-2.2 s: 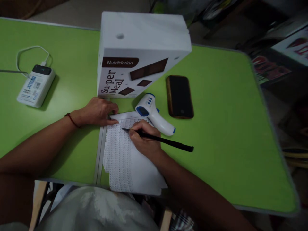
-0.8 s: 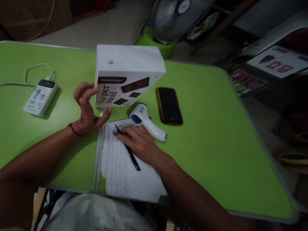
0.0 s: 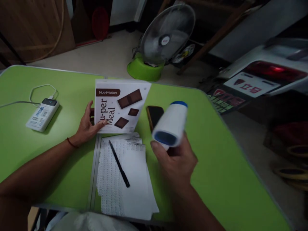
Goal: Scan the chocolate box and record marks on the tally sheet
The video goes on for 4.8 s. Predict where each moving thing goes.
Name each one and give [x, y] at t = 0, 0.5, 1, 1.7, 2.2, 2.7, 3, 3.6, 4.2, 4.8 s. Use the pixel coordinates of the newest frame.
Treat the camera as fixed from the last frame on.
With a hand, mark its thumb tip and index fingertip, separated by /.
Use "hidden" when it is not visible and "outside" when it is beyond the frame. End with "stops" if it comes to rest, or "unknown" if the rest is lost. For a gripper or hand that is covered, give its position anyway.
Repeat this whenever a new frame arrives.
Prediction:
black pen: [119, 164] [119, 164] [119, 164] [119, 164] [119, 164] [119, 164] [119, 164] [129, 153] [150, 152] [144, 159]
white and blue handheld scanner gun: [170, 127] [138, 137] [132, 132] [132, 132] [132, 132] [129, 138] [139, 138] [144, 141] stops
white Super Meal chocolate box: [120, 107] [124, 110] [125, 110] [126, 110] [126, 110] [123, 102] [122, 99] [126, 98] stops
left hand: [106, 122]/[95, 100] [109, 127]/[106, 112] [108, 128]/[108, 113] [108, 128]/[108, 109] [109, 128]/[109, 109] unknown
right hand: [150, 141]/[160, 126] [125, 151]/[125, 148] [123, 142]/[121, 139] [124, 143]/[121, 141] [125, 144]/[122, 142] [128, 149]/[126, 138] [139, 146]/[138, 135] [128, 153]/[123, 142] [124, 150]/[125, 150] [121, 150]/[121, 153]

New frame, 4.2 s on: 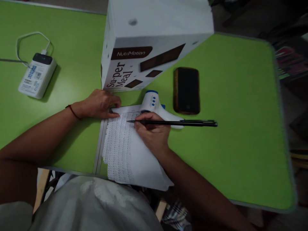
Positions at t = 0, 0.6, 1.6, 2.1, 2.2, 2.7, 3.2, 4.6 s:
black pen: [171, 123] [160, 131] [159, 130] [159, 130] [158, 131] [160, 131] [158, 131] [158, 132]
right hand: [134, 121]/[135, 121] [130, 121]/[130, 125] [130, 120]/[130, 124] [131, 120]/[130, 124] [130, 120]/[130, 124] [133, 120]/[132, 124] [132, 121]/[132, 124] [130, 122]/[130, 126]

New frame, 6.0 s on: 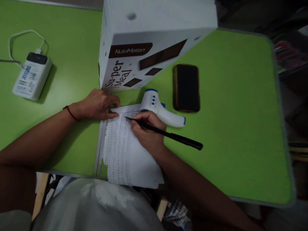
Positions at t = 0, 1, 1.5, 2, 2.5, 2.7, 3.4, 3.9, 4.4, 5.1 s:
black pen: [164, 133] [160, 134] [157, 133] [160, 133] [159, 133] [160, 134] [160, 134] [158, 134] [158, 135] [160, 136]
right hand: [132, 121]/[133, 122] [131, 123]/[133, 128] [129, 123]/[131, 128] [131, 123]/[133, 128] [131, 124]/[134, 128] [131, 124]/[134, 128] [132, 123]/[135, 128] [130, 124]/[132, 129] [131, 125]/[133, 129] [132, 126]/[135, 130]

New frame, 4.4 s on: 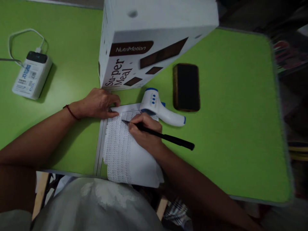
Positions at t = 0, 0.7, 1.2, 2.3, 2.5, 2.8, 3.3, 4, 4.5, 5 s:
black pen: [158, 134] [160, 135] [162, 134] [158, 135] [159, 135] [160, 136] [162, 135] [145, 142] [134, 142] [134, 142]
white and blue handheld scanner gun: [159, 108] [159, 108] [159, 108] [159, 108] [159, 108] [159, 108] [159, 108] [159, 108] [154, 106] [226, 107]
white Super Meal chocolate box: [151, 37] [151, 37] [151, 37] [151, 37] [151, 37] [151, 37] [151, 37] [151, 37] [141, 41] [140, 62]
left hand: [115, 113]/[114, 108] [116, 113]/[114, 108] [116, 113]/[115, 108] [116, 114]/[115, 108] [116, 113]/[115, 108] [116, 114]/[115, 108] [116, 114]/[115, 108] [121, 116]/[121, 103] [114, 91]/[96, 40] [115, 89]/[107, 69]
right hand: [131, 124]/[133, 128] [132, 125]/[135, 129] [133, 125]/[136, 129] [130, 125]/[133, 129] [130, 126]/[134, 131] [131, 126]/[134, 130] [132, 125]/[136, 130] [131, 125]/[124, 125] [153, 115]/[154, 99] [167, 126]/[172, 108]

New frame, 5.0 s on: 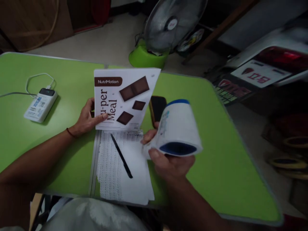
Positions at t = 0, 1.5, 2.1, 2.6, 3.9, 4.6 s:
black pen: [121, 156] [121, 156] [121, 156] [121, 156] [121, 156] [138, 152]
white and blue handheld scanner gun: [173, 132] [134, 128] [134, 128] [134, 129] [135, 127] [140, 132]
white Super Meal chocolate box: [124, 99] [127, 106] [127, 105] [127, 105] [127, 88] [128, 87]
left hand: [107, 116]/[101, 101] [108, 123]/[107, 105] [108, 124]/[107, 105] [108, 124]/[107, 105] [105, 114]/[97, 101] [110, 136]/[108, 129]
right hand: [145, 144]/[147, 131] [124, 140]/[122, 139] [125, 140]/[121, 139] [125, 141]/[121, 140] [133, 140]/[132, 135] [127, 144]/[125, 139]

